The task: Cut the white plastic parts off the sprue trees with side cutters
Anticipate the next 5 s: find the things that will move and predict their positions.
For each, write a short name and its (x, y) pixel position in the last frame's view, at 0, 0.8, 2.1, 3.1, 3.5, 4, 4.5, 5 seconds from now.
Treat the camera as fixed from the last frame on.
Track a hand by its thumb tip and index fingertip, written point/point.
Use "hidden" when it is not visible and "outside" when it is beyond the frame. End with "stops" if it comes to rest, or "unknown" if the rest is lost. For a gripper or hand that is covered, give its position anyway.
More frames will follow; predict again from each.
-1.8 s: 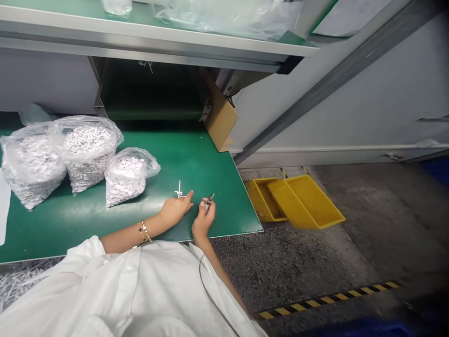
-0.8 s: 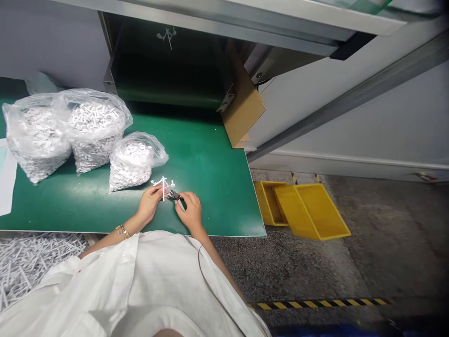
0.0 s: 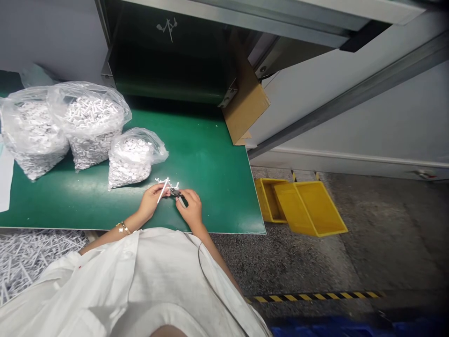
black side cutters: (180, 197) (181, 196) (192, 196) (180, 196) (181, 197) (180, 197) (180, 198) (179, 193)
white plastic sprue tree: (166, 185) (171, 176) (181, 177) (173, 197) (174, 198) (173, 198) (171, 199) (166, 205)
right hand: (178, 198)/(176, 192) (181, 199)/(178, 195) (188, 195)/(188, 191) (179, 197)/(178, 191) stops

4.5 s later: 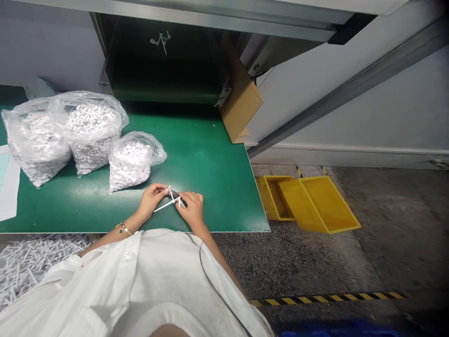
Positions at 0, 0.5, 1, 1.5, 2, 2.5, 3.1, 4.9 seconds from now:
black side cutters: (180, 198) (179, 194) (180, 195) (182, 194) (186, 196) (185, 197) (184, 199) (174, 131)
white plastic sprue tree: (172, 200) (167, 206) (167, 206) (167, 206) (164, 206) (5, 249) hidden hidden
white plastic sprue tree: (161, 40) (161, 40) (161, 40) (161, 40) (161, 40) (161, 40) (161, 40) (169, 108)
left hand: (169, 191)/(167, 188) (169, 190)/(167, 187) (130, 163)/(132, 160) (134, 162)/(134, 155) (162, 206)/(162, 204) (3, 248)/(17, 241) outside unknown
right hand: (179, 200)/(176, 195) (181, 198)/(178, 193) (181, 198)/(179, 193) (181, 197)/(181, 192) (183, 197)/(183, 193) (180, 200)/(184, 194) (179, 202)/(182, 196) (177, 136)/(172, 121)

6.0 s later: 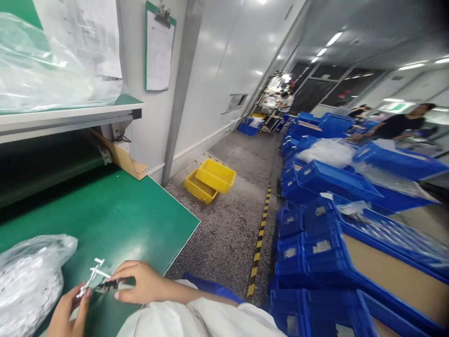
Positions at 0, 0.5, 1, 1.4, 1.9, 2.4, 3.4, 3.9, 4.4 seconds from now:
black side cutters: (111, 286) (110, 284) (114, 291) (118, 284) (110, 297) (111, 298) (110, 303) (108, 305) (109, 300)
white plastic sprue tree: (95, 273) (89, 280) (92, 285) (76, 282) (96, 280) (95, 284) (110, 273) stops
small white plastic part: hidden hidden hidden hidden hidden hidden (87, 319) (86, 320) (77, 321)
left hand: (90, 292)/(86, 285) (84, 295)/(86, 287) (81, 308)/(84, 295) (62, 309)/(69, 302) (80, 308)/(89, 301) (81, 312)/(89, 305) (83, 317)/(92, 309) (84, 317)/(91, 311) (74, 320)/(81, 312)
right hand: (114, 300)/(106, 280) (113, 293)/(100, 288) (114, 297)/(101, 294) (119, 290)/(108, 283) (112, 298)/(103, 294) (113, 297)/(103, 294) (114, 304)/(105, 301) (112, 305)/(103, 301) (110, 305)/(103, 303)

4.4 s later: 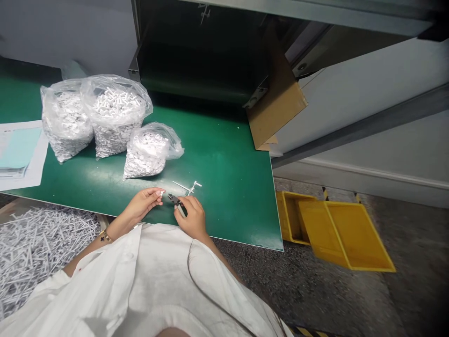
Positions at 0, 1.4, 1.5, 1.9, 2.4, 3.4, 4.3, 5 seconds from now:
black side cutters: (178, 203) (177, 210) (176, 211) (209, 208) (210, 207) (212, 205) (191, 208) (190, 208)
white plastic sprue tree: (188, 189) (188, 189) (188, 189) (190, 190) (191, 186) (170, 184) (173, 187) (172, 188)
small white plastic part: (162, 194) (37, 99) (46, 101) hidden hidden hidden hidden hidden
left hand: (163, 192)/(164, 191) (52, 103)/(40, 93) (57, 101)/(46, 91) (176, 190)/(179, 187) (190, 189)/(194, 187) (173, 193)/(172, 192) (176, 196)/(177, 194) (177, 197)/(177, 195)
right hand: (177, 207)/(174, 200) (176, 213)/(172, 208) (175, 214)/(170, 208) (205, 207)/(202, 202) (207, 208)/(205, 202) (211, 209)/(205, 204) (188, 210)/(188, 205) (188, 211)/(189, 206)

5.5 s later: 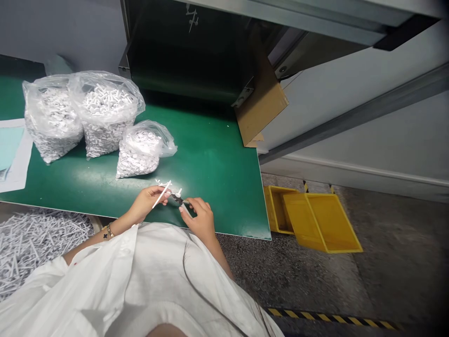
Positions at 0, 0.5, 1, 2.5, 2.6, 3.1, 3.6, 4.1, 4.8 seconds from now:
black side cutters: (184, 204) (184, 202) (187, 200) (197, 200) (197, 199) (201, 197) (195, 198) (193, 199) (191, 199)
white plastic sprue tree: (166, 188) (177, 174) (177, 174) (177, 174) (177, 174) (179, 182) (185, 196) stops
small white plastic part: hidden (166, 194) (149, 157) hidden hidden hidden hidden hidden hidden
left hand: (172, 193)/(171, 193) (170, 194)/(168, 193) (152, 159)/(152, 155) (174, 187)/(180, 187) (174, 186)/(180, 188) (184, 179)/(189, 176) (183, 184)/(182, 181) stops
right hand: (182, 207)/(183, 203) (183, 206)/(184, 206) (186, 204)/(188, 201) (194, 202)/(195, 198) (194, 201)/(195, 197) (198, 200)/(200, 196) (189, 200)/(193, 195) (188, 199)/(189, 195) (185, 199)/(187, 196)

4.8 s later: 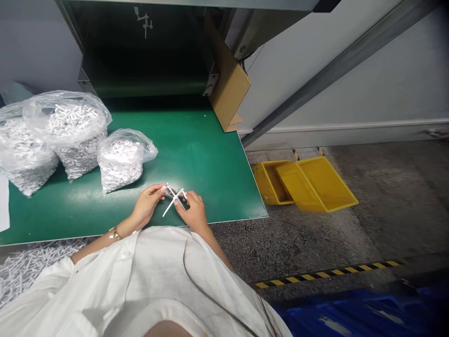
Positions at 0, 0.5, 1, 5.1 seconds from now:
white plastic sprue tree: (174, 198) (172, 199) (172, 198) (156, 193)
left hand: (166, 189)/(167, 185) (165, 190)/(164, 187) (162, 190)/(163, 187) (154, 203)/(157, 198)

